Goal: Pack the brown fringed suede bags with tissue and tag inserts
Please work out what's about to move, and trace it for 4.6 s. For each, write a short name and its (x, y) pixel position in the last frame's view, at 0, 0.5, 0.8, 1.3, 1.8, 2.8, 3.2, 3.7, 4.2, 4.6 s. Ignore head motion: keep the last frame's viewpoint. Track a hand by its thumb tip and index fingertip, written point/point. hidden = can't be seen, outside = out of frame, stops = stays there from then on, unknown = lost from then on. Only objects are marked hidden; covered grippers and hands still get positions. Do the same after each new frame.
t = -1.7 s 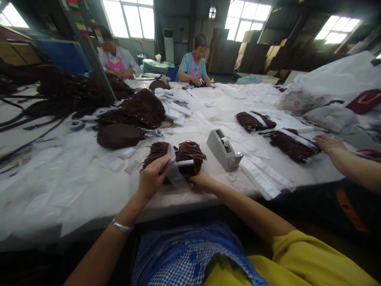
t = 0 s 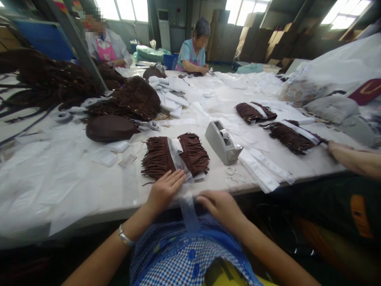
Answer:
white tissue strip: (185, 191) (175, 158) (176, 158) (179, 162) (182, 175) (185, 191) (180, 179) (178, 190) (177, 166) (177, 162)
left hand: (178, 184)/(188, 176) (177, 182)/(186, 174) (176, 183)/(184, 176) (177, 185)/(186, 178) (176, 187)/(186, 178) (176, 188)/(182, 177) (175, 192)/(176, 180) (172, 187)/(176, 177) (174, 190)/(173, 180) (177, 180)/(169, 167)
right hand: (197, 198)/(199, 204) (176, 155)/(174, 142) (176, 155)/(177, 149) (182, 153)/(179, 146) (201, 210)/(189, 204) (198, 228)/(189, 224) (181, 181)/(172, 181) (173, 207)/(169, 205) (175, 163)/(169, 163) (175, 154)/(179, 156)

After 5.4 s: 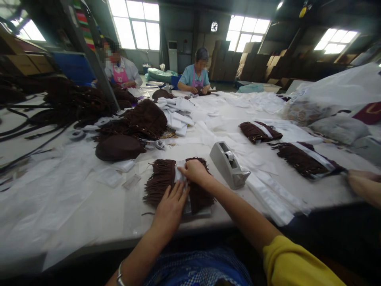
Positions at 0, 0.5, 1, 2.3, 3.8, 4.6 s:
white tissue strip: (181, 178) (181, 175) (182, 175) (182, 179) (175, 186) (175, 186)
left hand: (176, 200)/(189, 187) (176, 200)/(191, 185) (178, 200)/(190, 186) (173, 203)/(190, 186) (168, 183)/(172, 176) (159, 163)/(164, 160)
right hand: (176, 167)/(185, 173) (240, 163)/(240, 166) (253, 165)/(249, 167) (178, 171)/(186, 163) (200, 205)/(197, 198) (206, 175)/(205, 174)

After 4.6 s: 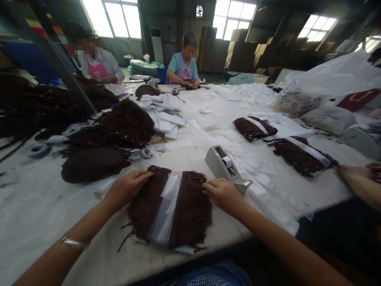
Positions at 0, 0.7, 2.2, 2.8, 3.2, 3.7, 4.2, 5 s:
brown fringed suede bag: (170, 208) (168, 206) (167, 195) (169, 199) (169, 209) (171, 212) (172, 216) (167, 213)
white tissue strip: (167, 208) (165, 206) (166, 194) (166, 198) (165, 210) (166, 212) (165, 216) (162, 212)
right hand: (203, 190)/(202, 188) (192, 172)/(193, 174) (185, 197)/(177, 182) (187, 196)/(178, 181) (185, 197)/(178, 182) (184, 198)/(178, 183) (168, 176)/(164, 172) (179, 173)/(179, 170)

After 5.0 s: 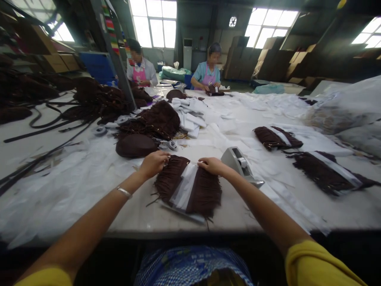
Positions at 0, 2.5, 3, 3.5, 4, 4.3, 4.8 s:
brown fringed suede bag: (188, 188) hidden hidden (278, 135) stops
white tissue strip: (185, 186) hidden hidden (283, 132) stops
brown fringed suede bag: (158, 120) (158, 120) (158, 120) (163, 109) (173, 86) (175, 154) (177, 191)

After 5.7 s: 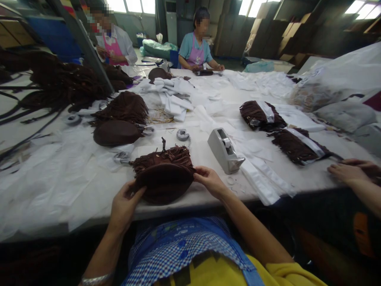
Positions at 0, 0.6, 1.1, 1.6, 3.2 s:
left hand: (146, 187)/(142, 181) (129, 199)/(125, 195) (162, 184)/(168, 178) (159, 210)/(166, 194) (157, 196)/(162, 187)
right hand: (194, 175)/(192, 169) (202, 177)/(199, 172) (197, 179)/(190, 170) (199, 180)/(188, 175) (178, 199)/(164, 191)

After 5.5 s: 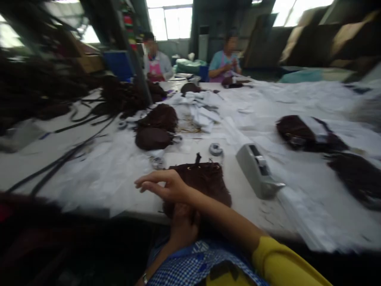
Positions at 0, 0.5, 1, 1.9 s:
small folded white tissue packet: hidden (157, 153) (150, 157) (148, 158)
left hand: (191, 218)/(197, 209) (153, 158)/(157, 155) (143, 157)/(149, 156) (153, 160)/(148, 156)
right hand: (148, 184)/(142, 184) (145, 205)/(143, 209) (147, 210)/(143, 212) (149, 209)/(147, 214)

